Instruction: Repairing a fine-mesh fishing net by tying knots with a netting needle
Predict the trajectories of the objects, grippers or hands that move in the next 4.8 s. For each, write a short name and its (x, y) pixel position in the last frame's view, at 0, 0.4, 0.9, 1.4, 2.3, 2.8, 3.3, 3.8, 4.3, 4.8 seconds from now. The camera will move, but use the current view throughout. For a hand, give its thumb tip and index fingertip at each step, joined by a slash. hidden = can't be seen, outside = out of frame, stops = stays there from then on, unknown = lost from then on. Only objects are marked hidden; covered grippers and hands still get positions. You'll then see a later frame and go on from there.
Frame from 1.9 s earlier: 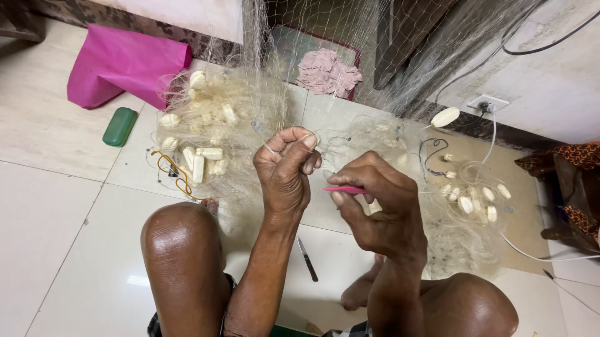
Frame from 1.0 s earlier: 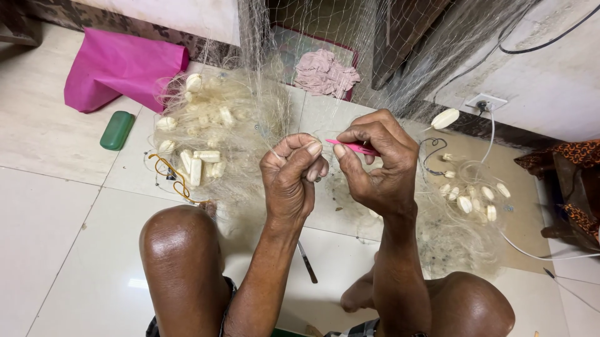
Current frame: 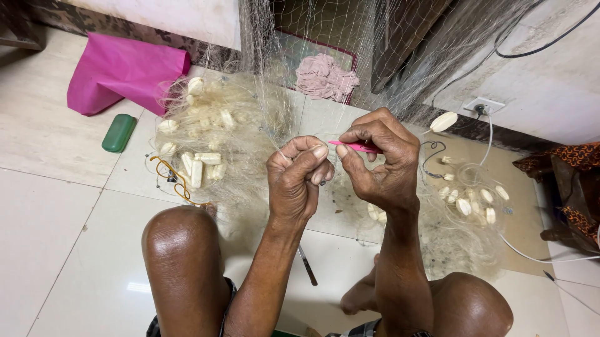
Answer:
pink netting needle: (364, 148) (369, 148) (347, 144) (367, 175) (404, 235) (445, 268) (369, 285) (315, 297) (315, 288) (322, 293)
fine-mesh fishing net: (314, 99) (320, 101) (324, 101) (325, 98) (316, 100) (313, 108) (331, 104) (333, 104) (325, 105) (316, 104)
left hand: (322, 152)/(320, 148) (329, 154)/(329, 150) (343, 154)/(342, 150) (335, 146)/(337, 141) (319, 151)/(318, 147) (310, 152)/(310, 148) (311, 146)/(313, 144) (310, 149)/(313, 149) (301, 151)/(310, 145) (303, 154)/(306, 145)
right hand: (340, 142)/(343, 141) (336, 138)/(348, 141) (363, 131)/(363, 126) (330, 139)/(328, 136) (429, 199)/(420, 190) (413, 270)/(411, 274) outside (292, 330)/outside (284, 326)/outside outside

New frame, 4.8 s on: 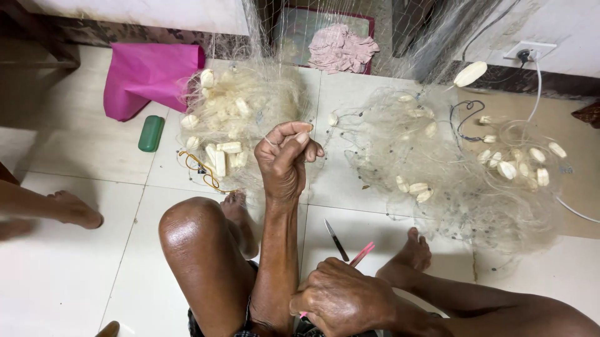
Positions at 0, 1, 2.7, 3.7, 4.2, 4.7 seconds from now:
pink netting needle: (339, 277) (335, 280) hidden hidden hidden (295, 283)
left hand: (303, 138)/(306, 127) (308, 142)/(311, 129) (308, 144)/(306, 125) (308, 136)/(308, 125) (330, 148)/(323, 134) (312, 136)/(307, 130)
right hand: (324, 322)/(314, 330) (311, 322)/(308, 322) unknown

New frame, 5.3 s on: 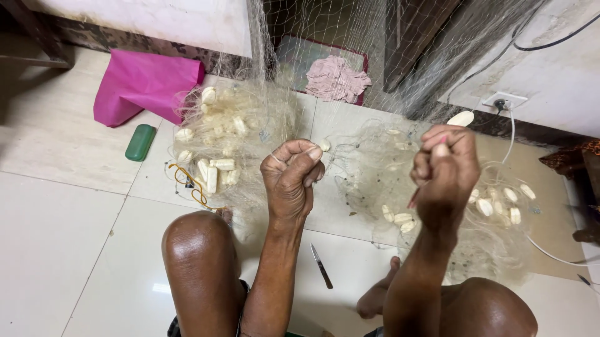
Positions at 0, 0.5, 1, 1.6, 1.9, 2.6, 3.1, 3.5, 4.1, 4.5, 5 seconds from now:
pink netting needle: (427, 176) (370, 164) (362, 175) (366, 159) (367, 159) (358, 151) (364, 154) (360, 152) (367, 153) (365, 153) (378, 156)
fine-mesh fishing net: (317, 99) (323, 98) (321, 98) (326, 98) (330, 100) (339, 99) (337, 99) (339, 98) (337, 99) (336, 101) (339, 97)
left hand: (318, 154)/(315, 149) (323, 157)/(318, 153) (328, 155)/(323, 151) (332, 157)/(328, 153) (337, 160)/(333, 156) (354, 160)/(350, 156) (347, 158)/(343, 152) (349, 158)/(346, 153) (348, 159)/(344, 154) (349, 158)/(347, 155) (360, 149)/(357, 145)
right hand: (438, 146)/(431, 144) (348, 156)/(355, 149) (342, 170)/(345, 169) (346, 150)/(348, 150) (347, 151)/(350, 150) (363, 125)/(368, 136) (377, 137)/(377, 134) (357, 159)/(369, 153) (352, 158)/(347, 143) (346, 151)/(345, 140) (366, 151)/(370, 149)

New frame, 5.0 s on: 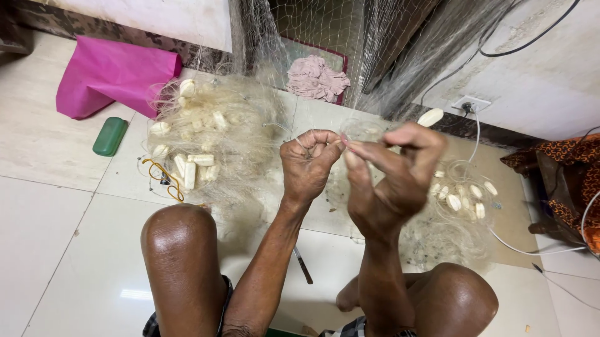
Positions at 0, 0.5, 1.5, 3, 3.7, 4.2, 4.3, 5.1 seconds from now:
pink netting needle: (361, 150) (428, 216) (370, 253) (323, 261) (316, 267) (310, 272) (310, 272) (326, 271)
fine-mesh fishing net: (322, 94) (308, 93) (310, 96) (309, 102) (308, 98) (307, 97) (310, 97) (298, 100)
left hand: (342, 145)/(340, 141) (315, 148)/(314, 144) (304, 152)/(303, 147) (297, 150)/(309, 147) (301, 146)/(307, 150) (301, 148)/(303, 150) (302, 149)/(304, 148) (298, 152)/(296, 147)
right hand: (350, 144)/(353, 143) (464, 176)/(458, 173) (331, 273)/(310, 276) (279, 282)/(265, 277) (276, 295)/(259, 284) (281, 302)/(261, 298) (276, 298)/(265, 294) (302, 292)/(277, 282)

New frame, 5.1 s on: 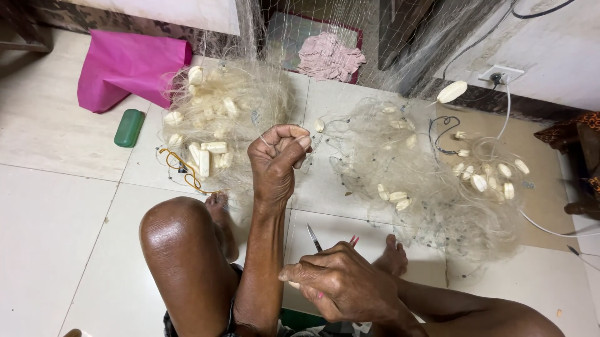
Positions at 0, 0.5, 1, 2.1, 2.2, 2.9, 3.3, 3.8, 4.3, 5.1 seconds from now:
pink netting needle: (337, 267) (340, 253) (339, 267) (371, 199) (363, 201) (320, 225) (325, 228) (307, 235) (309, 225) (313, 211)
small dark-handled knife: (317, 244) (317, 244) (317, 244) (317, 244) (317, 244) (317, 244) (317, 244) (317, 244) (317, 244) (337, 248)
fine-mesh fishing net: (302, 84) (303, 86) (305, 87) (302, 86) (302, 87) (317, 86) (315, 85) (315, 85) (315, 89) (330, 92)
left hand: (305, 141)/(303, 135) (308, 149)/(307, 144) (306, 150)/(305, 143) (277, 128)/(285, 123) (279, 129)/(288, 124) (318, 150)/(319, 134) (322, 144)/(322, 132) (343, 150)/(330, 135) (337, 172)/(326, 137) (346, 170)/(333, 138)
right hand: (313, 288)/(286, 279) (309, 283)/(287, 273) (310, 292)/(284, 293) (399, 170)/(380, 173) (383, 171)/(368, 175) (310, 191)/(308, 194) (303, 207)/(301, 207) (287, 223)/(286, 227) (316, 237)/(337, 229) (329, 259)/(328, 248)

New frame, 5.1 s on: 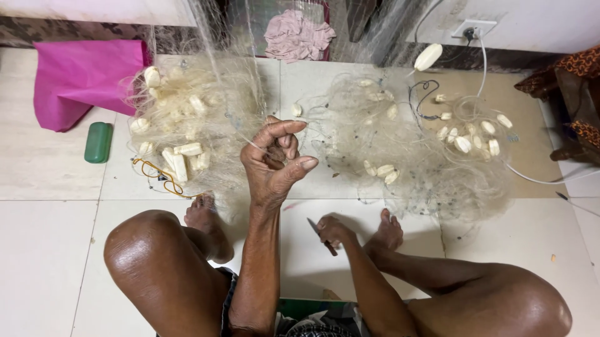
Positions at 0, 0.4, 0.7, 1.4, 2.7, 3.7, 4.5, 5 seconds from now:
small dark-handled knife: (322, 237) (364, 187) (313, 116) (227, 75) hidden hidden (321, 147) (333, 215)
fine-mesh fishing net: (286, 75) (282, 74) (278, 70) (279, 71) (272, 76) (276, 72) (266, 71) (256, 83)
left hand: (316, 159)/(298, 126) (322, 162)/(301, 128) (323, 162)/(300, 126) (336, 162)/(306, 118) (316, 154)/(308, 124) (316, 133)/(316, 128) (261, 128)/(272, 122) (239, 134)/(255, 125)
right hand: (320, 241)/(319, 230) (365, 179)/(360, 187) (352, 135)/(342, 145) (306, 125)/(313, 130) (324, 121)/(317, 152) (332, 124)/(326, 158) (337, 146)/(337, 148) (342, 197)/(338, 200)

